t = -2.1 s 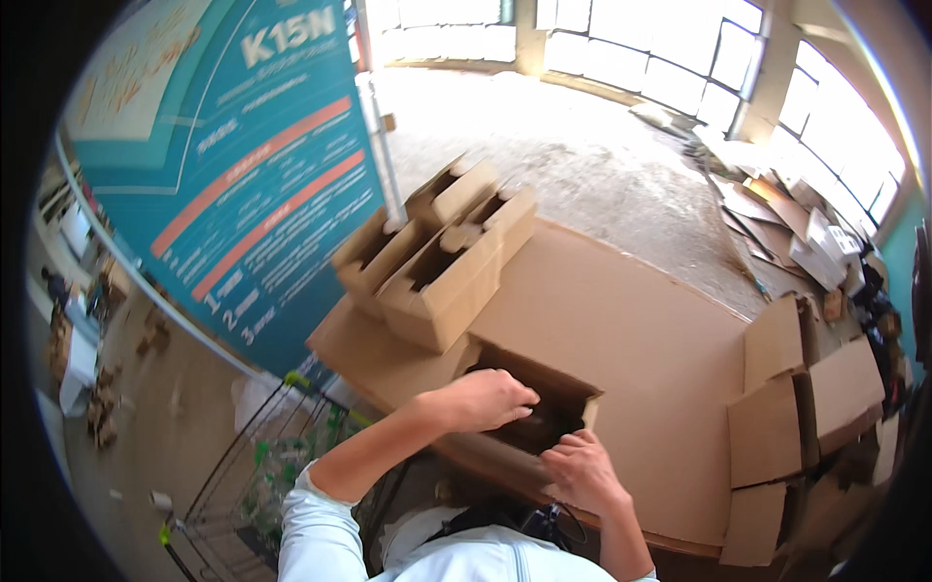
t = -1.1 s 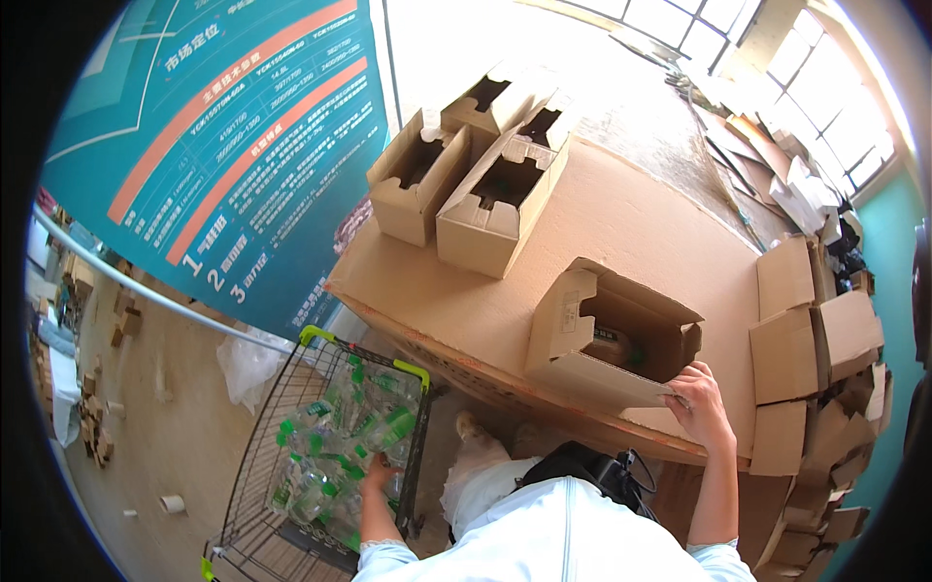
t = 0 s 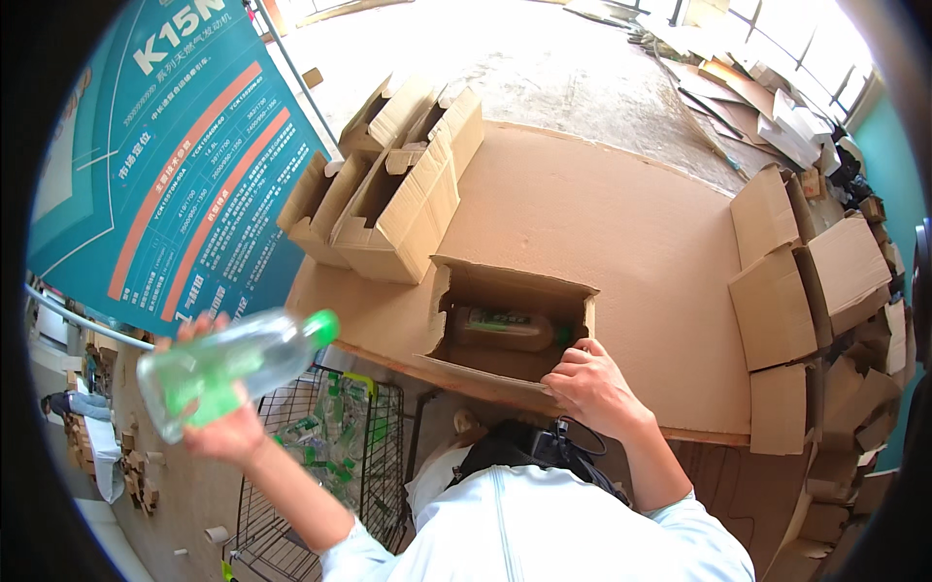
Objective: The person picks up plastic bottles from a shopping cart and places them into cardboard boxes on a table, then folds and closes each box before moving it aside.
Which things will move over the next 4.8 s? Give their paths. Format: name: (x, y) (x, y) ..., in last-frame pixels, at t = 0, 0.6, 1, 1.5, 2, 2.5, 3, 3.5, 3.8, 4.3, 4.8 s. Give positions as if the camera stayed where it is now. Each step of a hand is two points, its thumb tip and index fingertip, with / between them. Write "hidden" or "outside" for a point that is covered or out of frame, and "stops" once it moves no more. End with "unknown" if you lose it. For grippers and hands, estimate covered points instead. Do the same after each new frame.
brown cardboard box: (510, 335) (509, 328) (511, 330) (509, 330) (507, 334) (505, 330) (509, 339) (378, 325) (319, 294) (316, 283) (311, 278)
clear bottle with green cap: (233, 368) (338, 367) (415, 363) (500, 354) hidden hidden hidden hidden hidden hidden hidden
left hand: (190, 429)/(176, 336) (519, 373)/(526, 357) (526, 366)/(529, 348) (450, 371)/(427, 308) (473, 328)/(480, 254) (470, 370)/(499, 288) (467, 368)/(493, 295) (354, 354)/(355, 281) (288, 312)/(296, 260) (280, 295)/(289, 253) (312, 316)/(306, 274)
right hand: (551, 391)/(551, 393) (541, 389)/(541, 386) (539, 403)/(539, 369) (574, 391)/(616, 342) (560, 339)/(571, 281) (550, 394)/(539, 307) (561, 388)/(537, 314) (432, 364)/(399, 299) (349, 333)/(332, 275) (336, 326)/(326, 267) (338, 322)/(332, 265)

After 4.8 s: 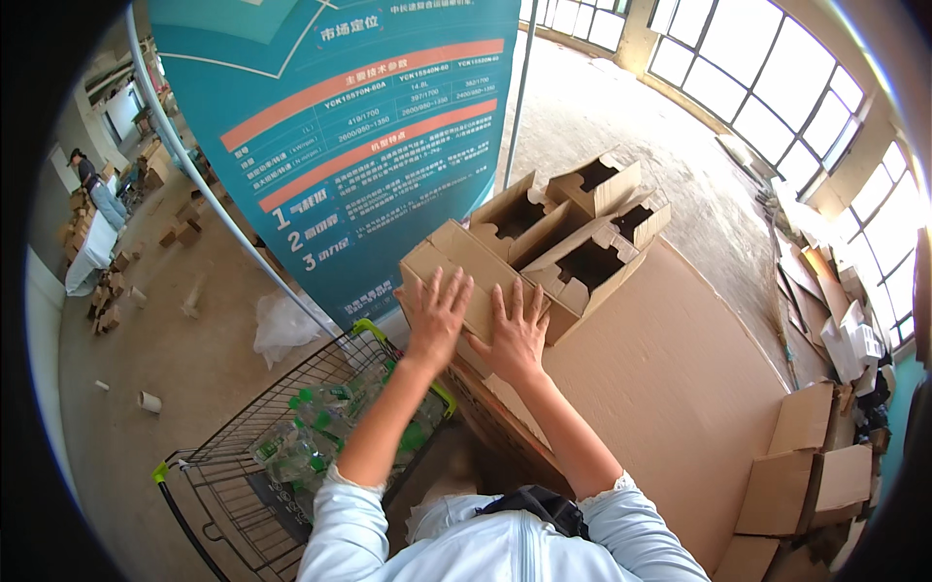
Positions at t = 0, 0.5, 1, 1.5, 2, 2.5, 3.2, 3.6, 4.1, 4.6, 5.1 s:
narrow cardboard box: (842, 483) (842, 483) (842, 483) (842, 483) (842, 483) (842, 483) (842, 483) (841, 485) (780, 410) (628, 418) (617, 432)
left hand: (448, 317)/(471, 278) (474, 424)/(471, 383) (443, 457)/(428, 424) (434, 446)/(416, 418) (415, 434)/(401, 411) (568, 439)/(587, 421) (537, 437)/(554, 417) (538, 440)/(552, 424) (509, 438)/(519, 425) (353, 436)/(351, 424) (402, 452)/(399, 427)
right hand: (473, 339)/(499, 286) (591, 422)/(613, 384) (568, 421)/(580, 381) (570, 422)/(582, 381) (592, 427)/(613, 388) (690, 498)/(724, 482) unknown

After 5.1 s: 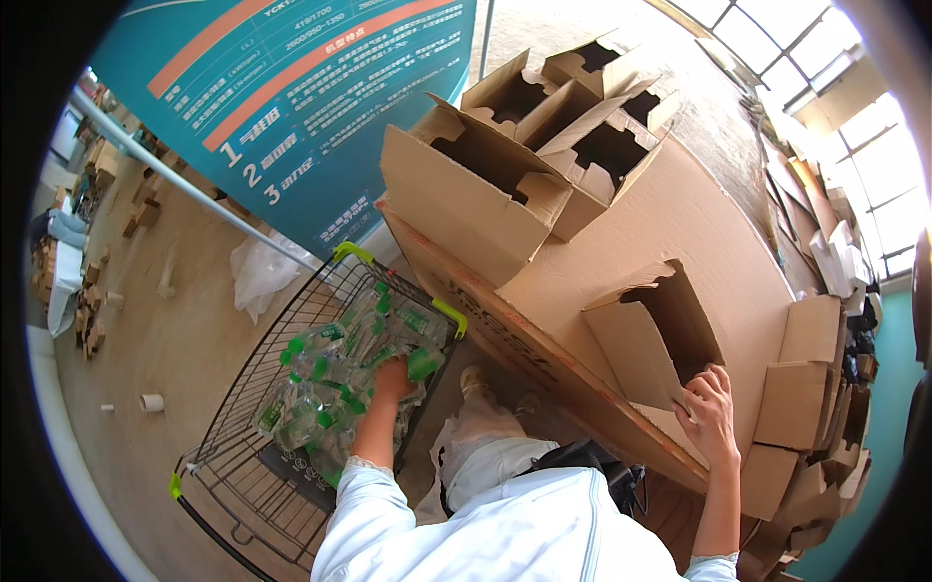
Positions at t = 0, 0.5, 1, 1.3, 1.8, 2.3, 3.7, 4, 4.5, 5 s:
narrow cardboard box: (655, 339) (658, 333) (655, 335) (655, 330) (649, 345) (650, 350) (638, 327) (644, 333) (625, 326) (639, 308)
clear bottle with green cap: (408, 364) (405, 364) (374, 368) (320, 365) (420, 317) (686, 348) hidden hidden hidden hidden
left hand: (410, 383)/(402, 356) (410, 381)/(403, 354) (385, 395)/(354, 368) (344, 390)/(303, 375) (447, 358)/(382, 273) (661, 367)/(690, 322) (604, 320)/(595, 286) (606, 316)/(625, 248) (603, 313)/(610, 283) (581, 313)/(582, 281)
right hand: (678, 407)/(681, 397) (681, 407)/(682, 395) (680, 402)/(678, 388) (675, 398)/(672, 381) (678, 402)/(673, 392) (676, 405)/(672, 390) (656, 371)/(694, 341) (673, 350)/(725, 307) (628, 374)/(660, 313) (643, 352)/(671, 311)

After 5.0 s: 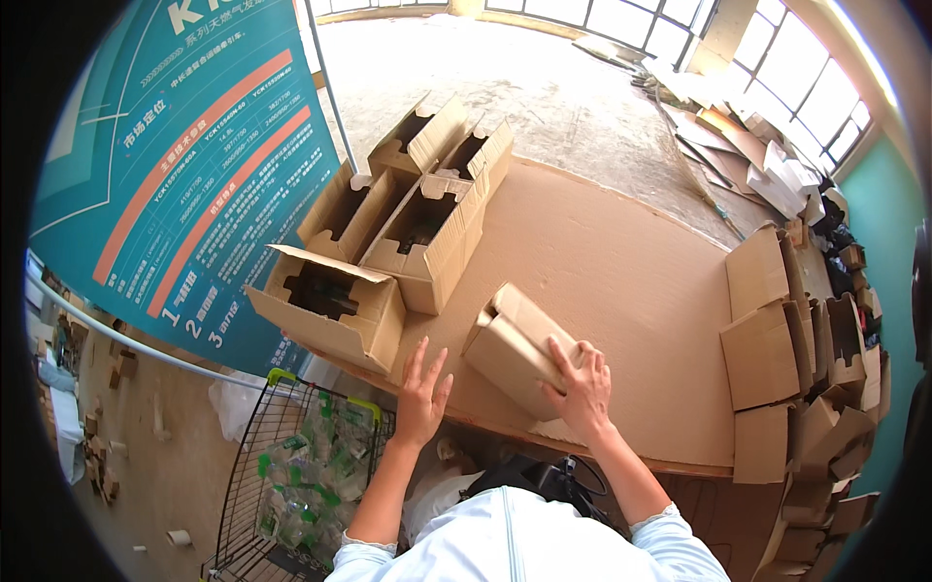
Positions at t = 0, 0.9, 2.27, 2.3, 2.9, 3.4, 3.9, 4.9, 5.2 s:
narrow cardboard box: (521, 349) (525, 265) (532, 177) (533, 172) (522, 181) stops
wide cardboard box: (766, 355) (766, 355) (766, 355) (766, 355) (766, 355) (713, 321) (546, 356) (534, 369) (527, 370)
clear bottle with green cap: hidden hidden hidden hidden hidden hidden hidden (301, 475) (297, 499)
left hand: (453, 377)/(446, 349) (451, 382)/(451, 359) (443, 368)/(453, 345) (441, 367)/(451, 345) (423, 360)/(431, 336) (430, 383)/(434, 363) (330, 473)/(321, 460) (306, 471)/(298, 491) (285, 488)/(282, 503)
right hand: (541, 387)/(549, 341) (519, 319)/(533, 271) (497, 224)/(500, 194) (491, 239)/(492, 204) (763, 365)/(791, 343) (712, 361)/(713, 359) (599, 402)/(589, 393) (618, 412)/(608, 386) (607, 415)/(608, 396)

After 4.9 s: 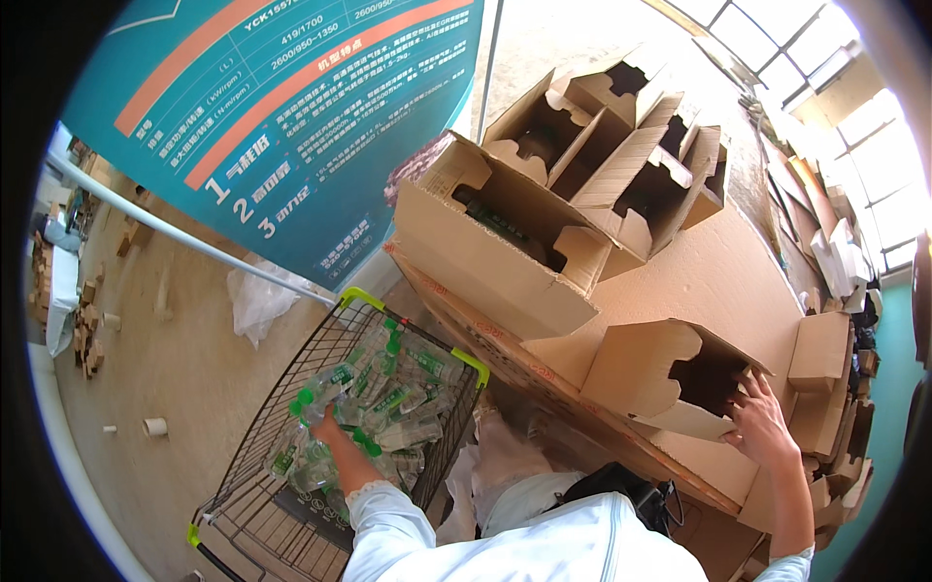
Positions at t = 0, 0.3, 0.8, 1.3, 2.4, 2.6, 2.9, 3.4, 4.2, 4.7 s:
wide cardboard box: (674, 378) (672, 378) (679, 378) (696, 376) (676, 365) (675, 364) (676, 367) (679, 367) (694, 374) (684, 378)
clear bottle with green cap: (320, 400) (313, 431) (285, 417) (659, 376) (685, 370) (685, 370) (685, 370) (685, 370) hidden hidden
clear bottle with green cap: hidden hidden hidden hidden (392, 410) (392, 410) (392, 400) (377, 426) (759, 390) (704, 390)
left hand: (330, 400)/(312, 418) (305, 420)/(295, 434) (269, 498)/(254, 377) (645, 399)/(658, 358) (312, 409)/(309, 403) (384, 414)/(372, 400) (401, 418)/(381, 394) (386, 441)/(344, 423) (681, 395)/(697, 348) (638, 395)/(633, 375)
right hand: (726, 439)/(727, 414) (719, 441)/(726, 424) (695, 439)/(706, 429) (698, 436)/(712, 441) (714, 425)/(728, 420) (721, 427)/(734, 420) (721, 434)/(733, 427) (712, 435)/(724, 430) (700, 427)/(712, 425) (690, 433)/(702, 425)

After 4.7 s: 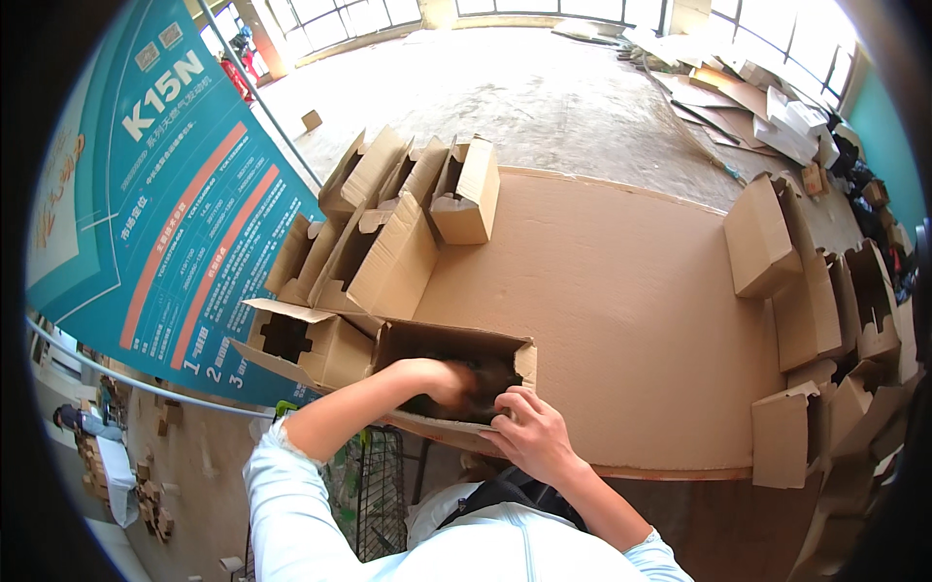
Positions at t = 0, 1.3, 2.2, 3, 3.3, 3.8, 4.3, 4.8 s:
wide cardboard box: (451, 381) (477, 375) (530, 355) (542, 352) (555, 269) (538, 184) (523, 185) (523, 185)
left hand: (467, 408)/(474, 392) (419, 360)/(407, 328) (498, 275)/(506, 263) (502, 432)/(502, 393) (519, 342)/(517, 316) (429, 396)/(435, 378) (435, 389)/(440, 368) (471, 401)/(478, 380)
right hand: (489, 431)/(498, 420) (492, 415)/(507, 339) (505, 429)/(544, 360) (501, 412)/(540, 362) (522, 303)/(560, 263) (499, 198)/(542, 173) (515, 285)/(545, 246) (803, 438)/(831, 433)

